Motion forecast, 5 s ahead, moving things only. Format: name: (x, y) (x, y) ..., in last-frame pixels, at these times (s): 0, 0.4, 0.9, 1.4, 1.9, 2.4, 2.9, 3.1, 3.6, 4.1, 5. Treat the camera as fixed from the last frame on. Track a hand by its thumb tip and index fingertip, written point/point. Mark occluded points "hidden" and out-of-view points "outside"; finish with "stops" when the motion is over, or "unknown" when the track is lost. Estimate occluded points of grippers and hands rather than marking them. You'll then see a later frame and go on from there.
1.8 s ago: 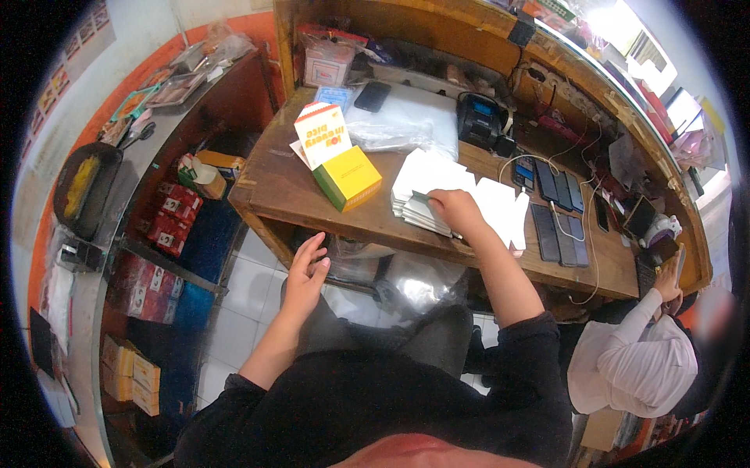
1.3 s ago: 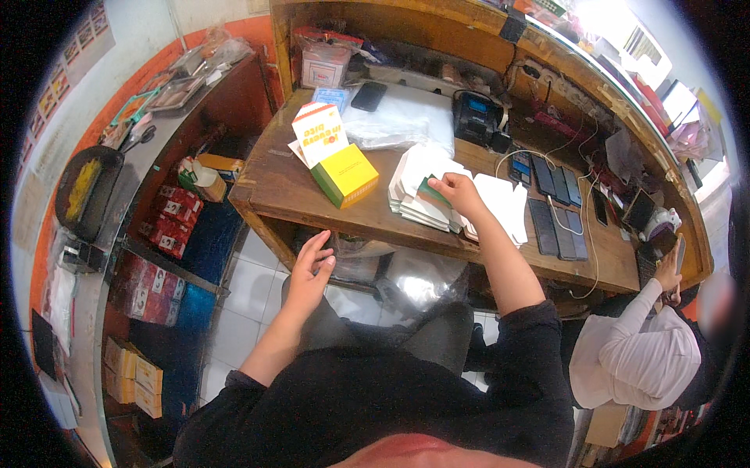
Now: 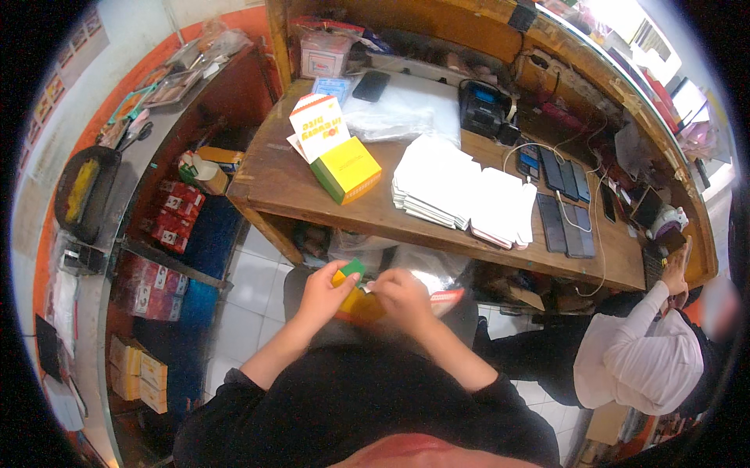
yellow, green and orange paper food box: (381, 307) (374, 311) (384, 307) (362, 287) (376, 288) (381, 287) (382, 276) (398, 306) (380, 311) (375, 316) (377, 321)
left hand: (357, 278)/(354, 272) (366, 310)/(372, 294) (367, 310)/(367, 299) (357, 275)/(360, 275) (359, 277)/(357, 273) (377, 281)/(379, 271) (387, 301)/(395, 289) (396, 312)/(399, 302) (369, 309)/(371, 306) (370, 319)/(370, 314) (370, 329)/(373, 324)
right hand: (377, 292)/(374, 287) (377, 303)/(373, 296) (383, 284)/(387, 266) (376, 283)/(379, 277) (377, 288)/(380, 280) (378, 284)/(381, 287) (393, 310)/(396, 292) (405, 314)/(409, 303) (400, 319)/(399, 313) (387, 323)/(386, 318) (380, 331)/(379, 325)

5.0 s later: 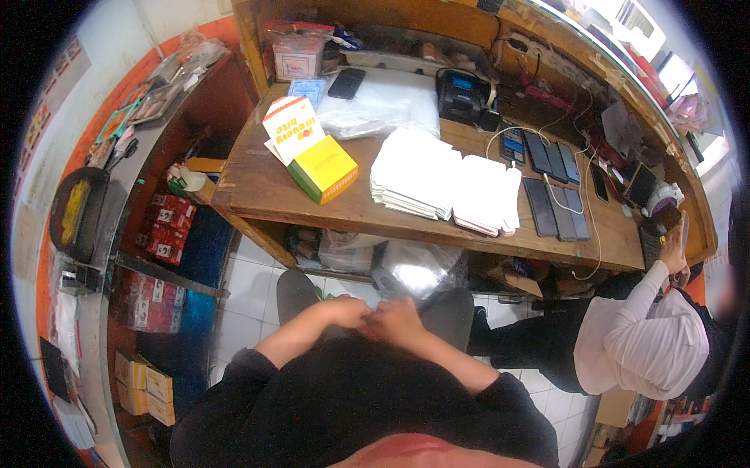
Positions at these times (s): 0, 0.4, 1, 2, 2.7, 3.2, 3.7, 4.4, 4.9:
yellow, green and orange paper food box: (368, 318) (369, 316) (366, 292) (344, 288) (346, 287) (374, 300) (370, 300) (348, 280) (368, 299)
left hand: (363, 327)/(365, 321) (361, 329)/(365, 322) (368, 305)/(371, 297) (367, 288)/(363, 288) (379, 302)/(379, 292) (346, 265)/(357, 275) (355, 273)/(356, 269) (352, 267)/(356, 265) (350, 288)/(352, 293)
right hand: (372, 328)/(370, 322) (372, 322)/(371, 313) (395, 290)/(391, 282) (375, 292)/(378, 294) (357, 293)/(358, 276) (378, 278)/(376, 273) (373, 279)/(377, 279) (361, 282)/(362, 270) (382, 287)/(385, 278)

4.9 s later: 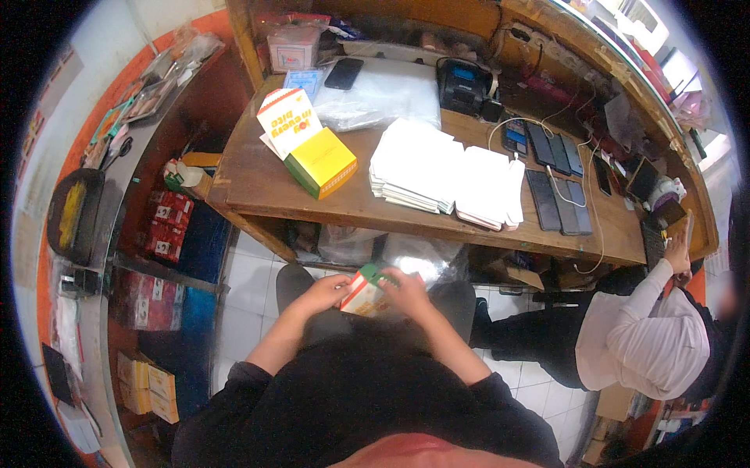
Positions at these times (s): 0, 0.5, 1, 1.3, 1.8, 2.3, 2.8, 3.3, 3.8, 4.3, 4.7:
yellow, green and orange paper food box: (368, 295) (384, 276) (386, 277) (389, 286) (392, 291) (377, 283) (360, 260) (363, 218) (347, 256) (386, 158) (303, 140)
left hand: (350, 284)/(352, 288) (363, 288)/(367, 289) (364, 307)/(372, 300) (366, 316)/(374, 309) (364, 321)/(362, 318) (360, 268)/(354, 241) (336, 202)/(341, 204) (338, 203)/(348, 199) (357, 235)/(357, 219) (280, 227)/(271, 191) (272, 237)/(267, 219)
right hand: (382, 282)/(385, 273) (376, 297)/(374, 290) (374, 306)/(369, 301) (375, 312)/(371, 309) (372, 312)/(370, 307) (372, 236)/(373, 218) (371, 215)/(371, 217) (379, 214)/(388, 193) (368, 233)/(367, 208) (373, 233)/(396, 194) (311, 178)/(319, 147)

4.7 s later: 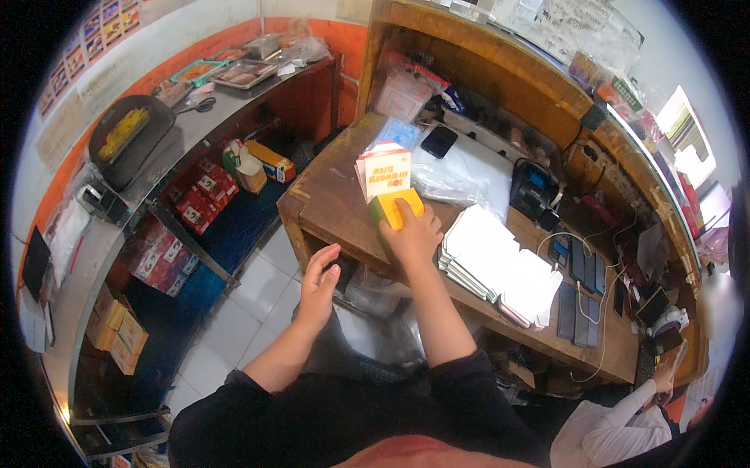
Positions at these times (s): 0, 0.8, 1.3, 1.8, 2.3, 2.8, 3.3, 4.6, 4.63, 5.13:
yellow, green and orange paper food box: (500, 266) (504, 267) (463, 360) (407, 352) (401, 359) (393, 362) (400, 362) (397, 338) (396, 337) (411, 323)
left hand: (338, 268)/(338, 249) (353, 274)/(354, 257) (382, 332)/(383, 312) (387, 340)/(391, 330) (384, 353)/(396, 341) (384, 361)/(391, 352) (378, 355)/(381, 344) (381, 326)/(382, 322) (382, 326)/(383, 321) (397, 344)/(408, 334)
right hand: (386, 227)/(403, 202) (481, 270)/(482, 265) (425, 359)/(422, 343) (402, 349)/(403, 344) (402, 354)/(401, 349) (396, 350)/(399, 346) (403, 339)/(407, 332) (395, 343)/(396, 343) (396, 343)/(396, 343) (407, 353)/(413, 334)

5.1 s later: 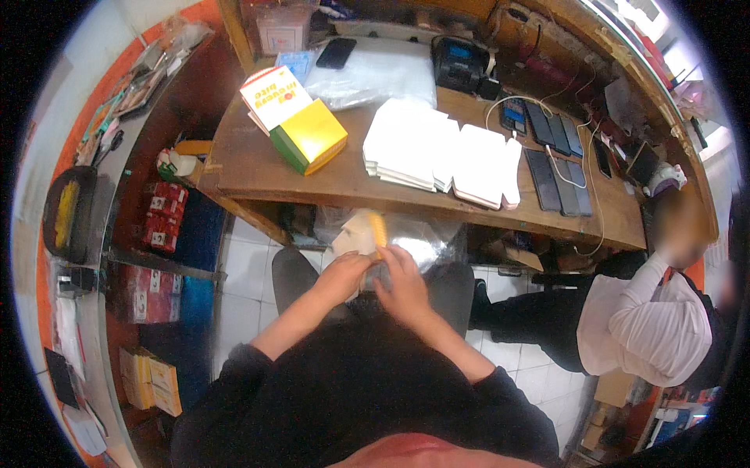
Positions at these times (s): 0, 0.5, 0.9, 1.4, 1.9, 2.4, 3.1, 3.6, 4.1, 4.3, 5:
yellow, green and orange paper food box: (363, 246) (373, 277) (365, 273) (374, 283) (377, 265) (351, 279) (340, 279) (344, 255) (357, 271) (364, 288) (348, 269)
left hand: (367, 272)/(374, 257) (358, 284)/(355, 278) (353, 274)/(350, 271) (363, 301)/(363, 296) (364, 303)/(368, 303) (364, 263)/(373, 266) (365, 271)/(361, 263) (376, 273)/(378, 268) (389, 288)/(386, 283) (351, 256)/(368, 263) (347, 245)/(351, 240)
right hand: (376, 278)/(374, 256) (390, 283)/(394, 276) (381, 282)/(380, 276) (376, 300)/(369, 295) (405, 273)/(409, 263) (389, 270)/(391, 262) (376, 282)/(380, 277) (379, 269)/(381, 266) (372, 263)/(370, 250) (381, 256)/(375, 250) (373, 253)/(377, 247)

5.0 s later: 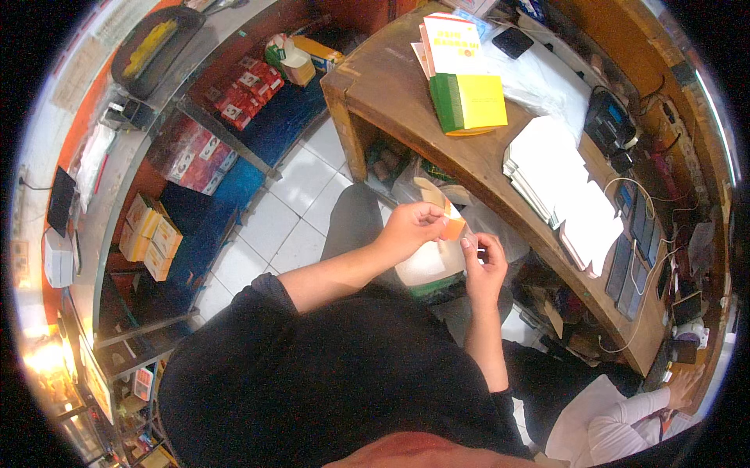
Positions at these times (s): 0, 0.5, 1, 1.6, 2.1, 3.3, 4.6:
yellow, green and orange paper food box: (434, 243) (422, 246) (431, 226) (438, 266) (447, 255) (451, 260) (461, 258)
left hand: (448, 222)/(452, 218) (441, 233)/(441, 226) (453, 245)/(462, 233) (419, 244)/(415, 245) (437, 245)/(436, 251) (424, 273)/(435, 275) (422, 273)/(433, 274)
right hand: (464, 242)/(470, 239) (456, 248)/(458, 247) (460, 242)/(456, 243) (464, 256)/(467, 243) (448, 262)/(451, 255) (438, 273)/(437, 269) (437, 275)/(438, 270)

